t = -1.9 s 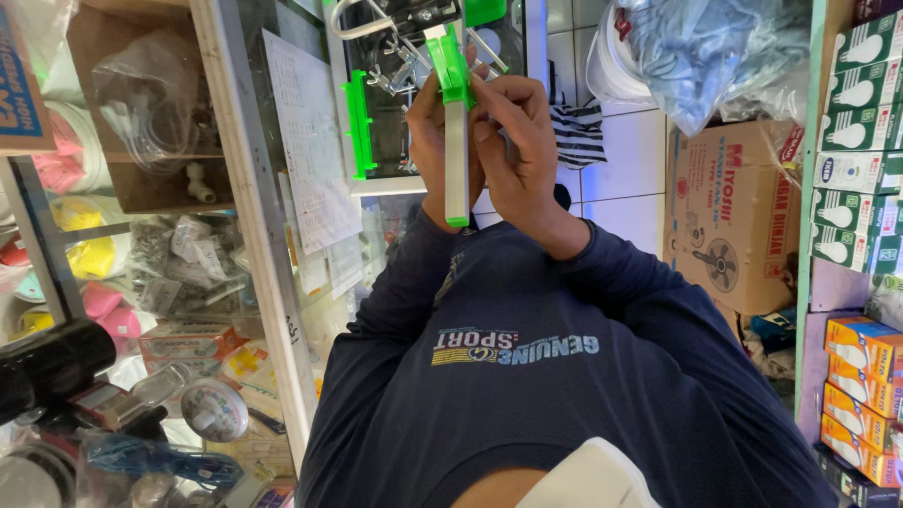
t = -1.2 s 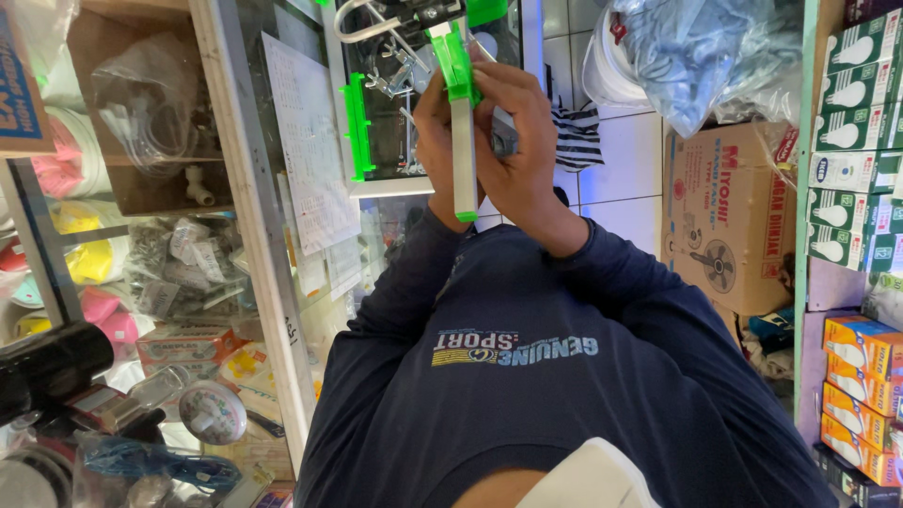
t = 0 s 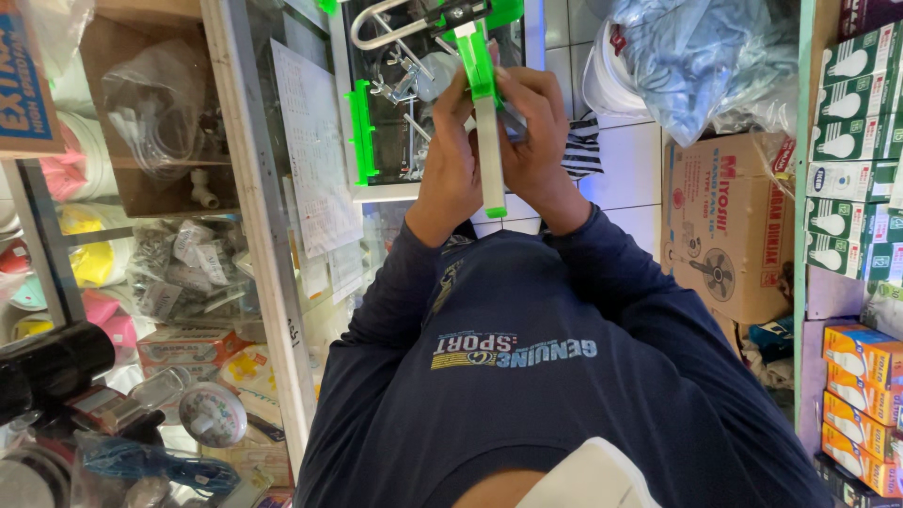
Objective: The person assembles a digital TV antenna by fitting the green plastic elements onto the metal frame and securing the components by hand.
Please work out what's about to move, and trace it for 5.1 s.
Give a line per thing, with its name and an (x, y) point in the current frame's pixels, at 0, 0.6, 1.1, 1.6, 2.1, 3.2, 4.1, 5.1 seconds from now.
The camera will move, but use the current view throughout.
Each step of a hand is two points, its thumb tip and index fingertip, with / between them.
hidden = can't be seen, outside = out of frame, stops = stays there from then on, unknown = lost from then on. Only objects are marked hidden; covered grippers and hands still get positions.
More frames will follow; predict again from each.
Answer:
left hand: (506, 134)/(466, 80) (459, 84)/(464, 89) (464, 89)/(463, 93) (464, 87)/(468, 89) (461, 93)/(467, 89) (467, 87)/(476, 91) (473, 92)/(474, 89) (465, 97)/(473, 97)

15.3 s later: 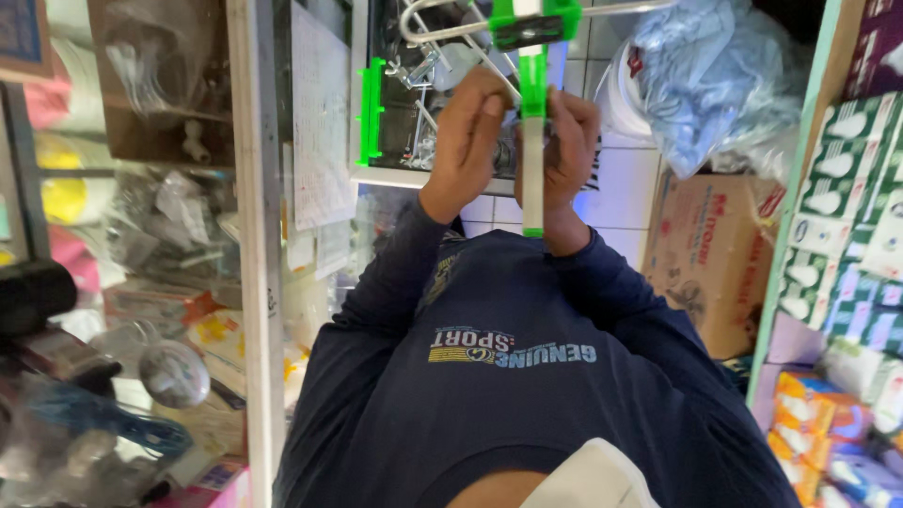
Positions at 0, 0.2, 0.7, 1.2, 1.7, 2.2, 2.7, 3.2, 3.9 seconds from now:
left hand: (500, 99)/(510, 99) (514, 108)/(515, 101) (517, 108)/(513, 103) (525, 92)/(522, 101) (505, 109)/(511, 100) (511, 107)/(515, 98) (519, 95)/(518, 101) (508, 100)/(502, 87) (505, 99)/(505, 98)

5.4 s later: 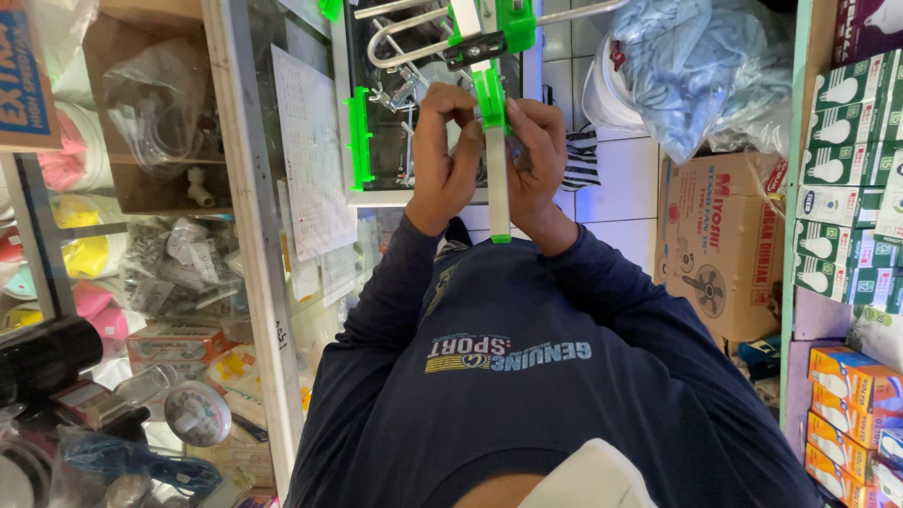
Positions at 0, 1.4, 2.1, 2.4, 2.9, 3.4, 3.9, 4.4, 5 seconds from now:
green and silver TV antenna: (488, 92) (490, 91) (494, 89) (497, 88) (499, 89) (518, 84) stops
left hand: (475, 115)/(472, 108) (470, 118)/(473, 114) (480, 113)/(484, 106) (484, 112)/(489, 109) (483, 115)/(489, 105) (500, 108)/(493, 115) (492, 121)/(491, 118) (498, 108)/(494, 111) (485, 118)/(485, 111)
right hand: (497, 134)/(509, 104) (496, 138)/(512, 107) (496, 134)/(516, 105) (495, 132)/(518, 103) (498, 132)/(519, 105) (510, 128)/(536, 102) stops

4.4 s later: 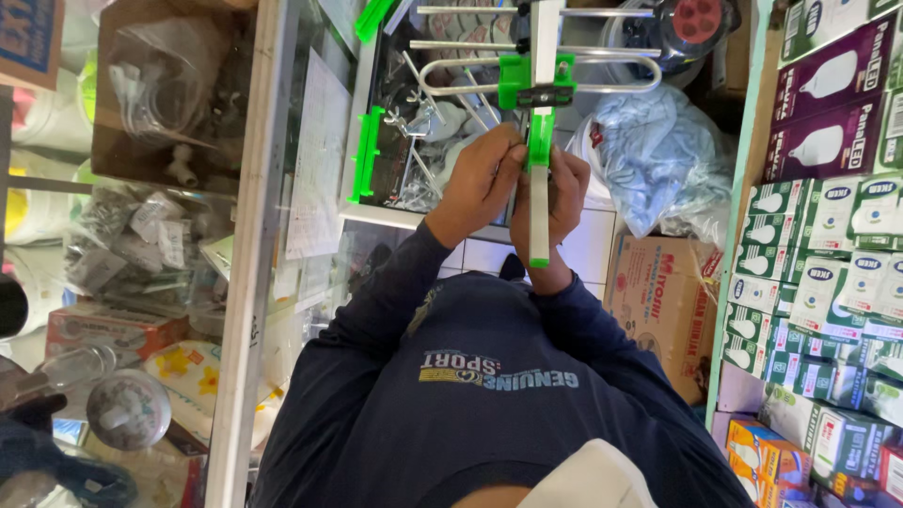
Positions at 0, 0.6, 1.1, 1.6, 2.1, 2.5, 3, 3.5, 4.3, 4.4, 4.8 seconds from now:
green and silver TV antenna: (540, 130) (539, 129) (536, 129) (534, 131) (530, 130) (529, 130) (529, 131) (519, 132) (504, 119) stops
left hand: (524, 147)/(520, 149) (514, 152)/(516, 146) (519, 147)/(516, 151) (519, 146)/(515, 153) (510, 150)/(512, 154) (508, 146)/(512, 151) (504, 147)/(511, 157) (512, 166)/(511, 121) (514, 157)/(495, 107) (508, 153)/(490, 106) (504, 153)/(487, 109)
right hand: (526, 167)/(553, 149) (522, 167)/(553, 147) (523, 165)/(551, 145) (519, 165)/(548, 145) (520, 169)/(543, 145) (515, 168)/(543, 143) (514, 169)/(543, 145) (508, 173)/(535, 150) (525, 156)/(524, 141) (523, 153)/(522, 138) (521, 157)/(526, 151)

